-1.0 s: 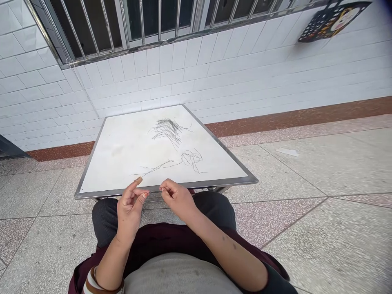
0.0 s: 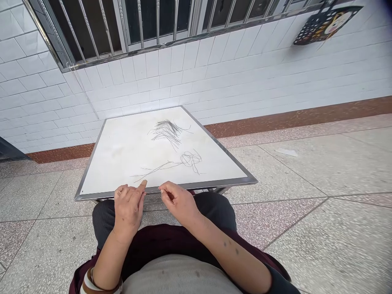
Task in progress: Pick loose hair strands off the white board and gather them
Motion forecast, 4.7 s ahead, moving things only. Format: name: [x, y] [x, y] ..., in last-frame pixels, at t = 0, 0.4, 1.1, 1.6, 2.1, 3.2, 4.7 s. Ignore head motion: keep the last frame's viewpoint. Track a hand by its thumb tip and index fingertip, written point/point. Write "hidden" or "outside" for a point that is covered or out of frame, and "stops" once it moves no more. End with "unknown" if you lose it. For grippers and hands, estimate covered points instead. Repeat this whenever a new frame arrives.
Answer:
thin dark strand: [156, 189] [154, 190] [155, 189] [156, 191] [156, 193] [156, 194] [148, 212]
left hand: [142, 192]/[146, 180] [139, 193]/[144, 179] [130, 191]/[129, 176] [136, 197]/[143, 183] [148, 195]/[154, 180] [152, 192]/[154, 177] [126, 185]/[126, 172]
right hand: [164, 191]/[160, 192] [163, 193]/[159, 196] [166, 191]/[162, 193] [166, 192]/[162, 195] [162, 195]/[157, 197] [157, 193]/[157, 196] [155, 218]/[156, 223]

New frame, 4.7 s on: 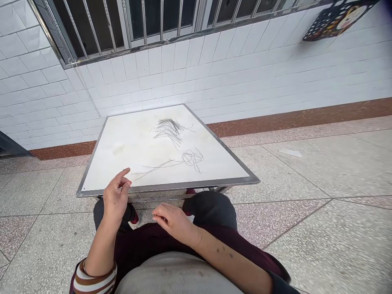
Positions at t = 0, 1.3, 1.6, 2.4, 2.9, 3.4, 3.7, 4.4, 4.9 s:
thin dark strand: [149, 209] [162, 199] [165, 188] [167, 143] [170, 137] [165, 134] stops
thin dark strand: [156, 168] [156, 168] [156, 168] [156, 168] [156, 168] [156, 168] [156, 168] [153, 159] [148, 153]
left hand: [128, 182]/[127, 170] [131, 183]/[131, 171] [132, 182]/[131, 172] [125, 174]/[125, 170] stops
right hand: [155, 215]/[157, 220] [161, 195]/[160, 199] [166, 189]/[164, 190] [170, 150]/[170, 151] [173, 142]/[174, 141] [164, 165]/[161, 166] [157, 167]/[154, 169] [158, 160]/[155, 162] [154, 154]/[152, 154]

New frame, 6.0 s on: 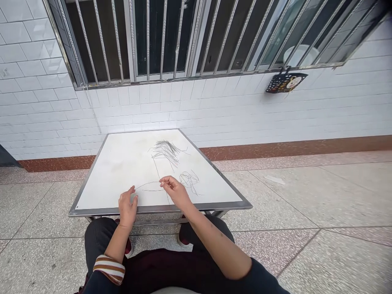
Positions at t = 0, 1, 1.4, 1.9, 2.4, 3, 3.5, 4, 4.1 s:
thin dark strand: [160, 180] [169, 208] [179, 203] [180, 200] [180, 194] [180, 193] stops
left hand: [138, 194]/[136, 186] [138, 194]/[130, 184] [159, 202]/[169, 189] [165, 205]/[173, 191] [168, 203]/[175, 189] [157, 195]/[154, 185] [161, 199]/[161, 191] [169, 206]/[163, 191] [168, 205]/[162, 190]
right hand: [161, 182]/[160, 182] [178, 213]/[176, 219] [177, 207]/[173, 209] [177, 205]/[171, 208] [176, 202]/[173, 205] [180, 198]/[176, 200] stops

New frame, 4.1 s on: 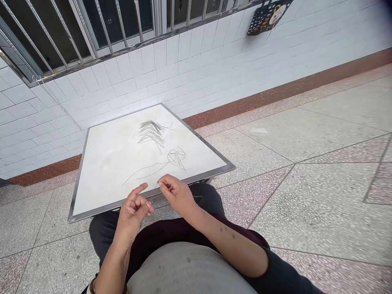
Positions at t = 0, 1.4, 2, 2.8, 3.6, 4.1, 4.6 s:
thin dark strand: [157, 187] [145, 199] [144, 200] [140, 199] [138, 198] [138, 199] [139, 204]
left hand: [150, 201]/[145, 185] [142, 195]/[142, 184] [137, 196]/[138, 186] [129, 196]/[129, 184] [118, 194]/[116, 184] [115, 194]/[113, 184] [127, 195]/[124, 184]
right hand: [162, 184]/[160, 188] [153, 199]/[149, 201] [155, 201]/[149, 203] [155, 200]/[147, 199] [159, 197]/[153, 199] [162, 199]/[156, 200] [151, 204]/[149, 204]

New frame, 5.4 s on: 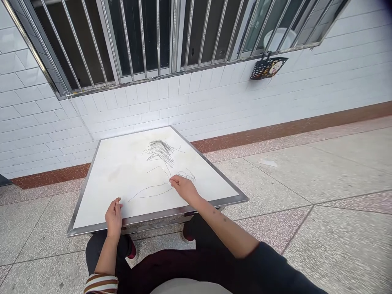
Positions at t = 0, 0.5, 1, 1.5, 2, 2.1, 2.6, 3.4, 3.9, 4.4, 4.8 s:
thin dark strand: [162, 169] [161, 160] [160, 159] [160, 159] hidden hidden hidden hidden hidden hidden hidden
thin dark strand: [145, 189] [145, 189] [145, 189] [145, 183] [148, 215] [149, 216] [151, 223] [160, 230] stops
left hand: [118, 202]/[121, 199] [121, 203]/[122, 200] [120, 203]/[121, 198] [121, 203]/[118, 197] [131, 205]/[132, 200] [133, 208]/[134, 204] [134, 213]/[134, 210] [155, 232]/[160, 217] stops
right hand: [172, 181]/[171, 184] [165, 169]/[166, 167] [154, 187]/[153, 187] [151, 187]/[150, 188] [157, 214]/[156, 215] [157, 217]/[155, 216] [162, 221]/[160, 226] [167, 233]/[165, 238] [172, 230]/[171, 236] [165, 230]/[160, 234] [165, 231]/[161, 236]

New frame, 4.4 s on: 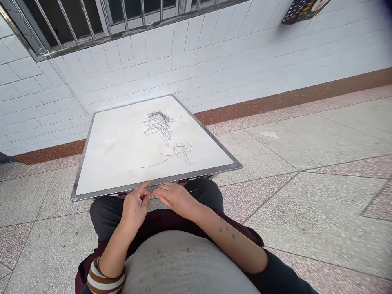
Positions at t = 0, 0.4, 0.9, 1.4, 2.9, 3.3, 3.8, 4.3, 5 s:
thin dark strand: [153, 194] [154, 195] [154, 192] [154, 189] [155, 187] [153, 189] [150, 190] [149, 185] [144, 190]
left hand: [148, 196]/[151, 182] [148, 197]/[152, 184] [147, 194]/[152, 182] [149, 192]/[152, 181] [152, 187]/[154, 176] [151, 187]/[151, 175] [137, 181]/[136, 173] [126, 180]/[125, 171] [135, 182]/[134, 175]
right hand: [159, 194]/[154, 198] [159, 195]/[155, 199] [159, 193]/[155, 195] [158, 190]/[154, 192] [160, 188]/[156, 188] [158, 192]/[154, 193] [162, 195]/[160, 198] [166, 189]/[163, 190] [152, 195]/[151, 199]

